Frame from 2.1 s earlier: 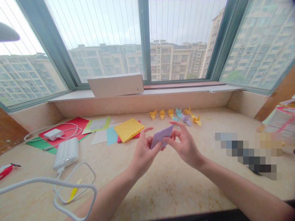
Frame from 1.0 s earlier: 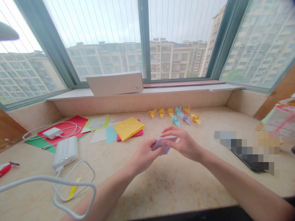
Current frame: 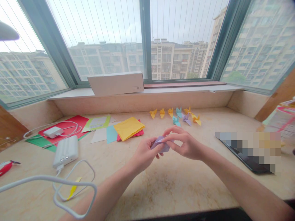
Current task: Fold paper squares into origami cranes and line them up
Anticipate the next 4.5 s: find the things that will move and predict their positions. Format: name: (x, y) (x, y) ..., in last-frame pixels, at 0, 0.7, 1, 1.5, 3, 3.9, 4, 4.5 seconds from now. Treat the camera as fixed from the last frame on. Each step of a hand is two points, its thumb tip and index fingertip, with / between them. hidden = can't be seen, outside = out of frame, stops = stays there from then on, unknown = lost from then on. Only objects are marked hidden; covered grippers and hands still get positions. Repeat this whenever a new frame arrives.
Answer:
purple origami paper: (161, 144) (163, 145) (162, 146) (162, 145) (163, 140) (162, 133) (161, 134) (158, 133)
left hand: (167, 145)/(166, 146) (165, 140)/(167, 146) (163, 137)/(167, 145) (165, 139)/(166, 146) (161, 145)/(166, 143) (163, 138)/(163, 138) (163, 138)/(167, 136) (162, 138)/(165, 133)
right hand: (168, 144)/(162, 144) (167, 144)/(162, 143) (167, 141)/(161, 140) (166, 146)/(161, 141) (164, 146)/(161, 136) (170, 136)/(167, 136) (169, 138)/(163, 137) (166, 142)/(162, 140)

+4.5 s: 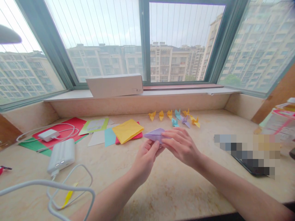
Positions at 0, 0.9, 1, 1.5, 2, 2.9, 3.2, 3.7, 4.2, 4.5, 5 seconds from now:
purple origami paper: (158, 136) (159, 136) (158, 136) (157, 136) (157, 137) (159, 142) (155, 141) (154, 141) (156, 142) stops
left hand: (162, 141)/(165, 136) (163, 143)/(166, 139) (162, 142)/(165, 139) (163, 144)/(165, 137) (162, 141)/(165, 138) (165, 144)/(166, 142) (163, 142)/(163, 143) (162, 141)/(163, 143) (162, 142)/(164, 143) (162, 141)/(164, 143) (165, 143)/(166, 142)

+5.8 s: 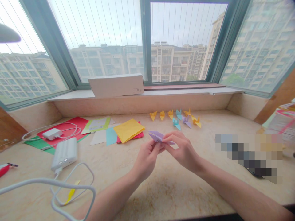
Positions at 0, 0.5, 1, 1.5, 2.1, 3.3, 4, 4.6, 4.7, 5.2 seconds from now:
left hand: (165, 143)/(168, 141) (163, 142)/(168, 141) (163, 141)/(164, 142) (163, 142)/(156, 140) (163, 142)/(167, 150) (161, 143)/(165, 151) (160, 140)/(161, 145) (160, 139)/(160, 140) (159, 138)/(158, 136) (161, 140)/(157, 134)
right hand: (165, 144)/(163, 143) (166, 138)/(163, 136) (167, 143)/(164, 143) (164, 141)/(163, 143) (163, 141)/(163, 143) (164, 147)/(158, 146) (163, 141)/(161, 135) (162, 141)/(163, 136) (163, 140)/(164, 136) (163, 139)/(163, 138)

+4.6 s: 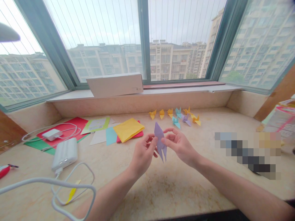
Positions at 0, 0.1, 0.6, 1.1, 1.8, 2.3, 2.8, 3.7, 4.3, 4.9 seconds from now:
left hand: (159, 138)/(160, 138) (159, 137)/(158, 135) (161, 139)/(156, 133) (160, 139)/(160, 139) (161, 140)/(161, 139) (161, 139)/(158, 135) (161, 143)/(161, 131) (161, 142)/(162, 143) (160, 139)/(161, 140) (159, 139)/(158, 138)
right hand: (162, 140)/(163, 135) (162, 139)/(164, 135) (162, 138)/(163, 137) (164, 138)/(164, 139) (163, 138)/(163, 134) (165, 138)/(167, 131) (162, 141)/(159, 131) (163, 140)/(161, 139) (164, 142)/(160, 141) (165, 139)/(162, 135)

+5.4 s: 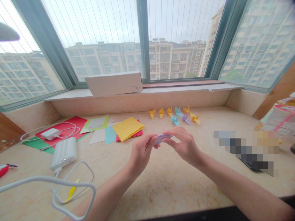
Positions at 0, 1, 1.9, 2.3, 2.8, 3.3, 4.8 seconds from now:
purple origami paper: (161, 139) (157, 134) (162, 141) (164, 143) (159, 139) (161, 142) (164, 139)
left hand: (157, 138)/(160, 141) (157, 135)/(156, 129) (162, 141)/(167, 142) (164, 143)/(168, 146) (159, 138)/(160, 141) (158, 140)/(161, 146) (161, 140)/(162, 137)
right hand: (164, 141)/(162, 135) (165, 139)/(161, 135) (163, 138)/(161, 139) (163, 139)/(162, 142) (162, 139)/(161, 137) (163, 141)/(161, 142) (167, 134)/(164, 136)

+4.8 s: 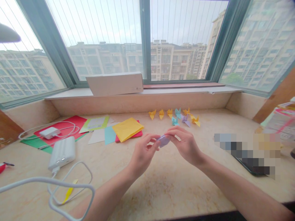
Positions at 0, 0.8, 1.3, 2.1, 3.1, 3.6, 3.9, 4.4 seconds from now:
purple origami paper: (164, 141) (162, 137) (160, 139) (161, 135) stops
right hand: (167, 136)/(165, 137) (161, 144)/(163, 123) (158, 150)/(156, 132) (163, 139)/(164, 134) (167, 143)/(160, 142) (163, 141)/(166, 128) (164, 139)/(166, 128) (163, 140)/(168, 123)

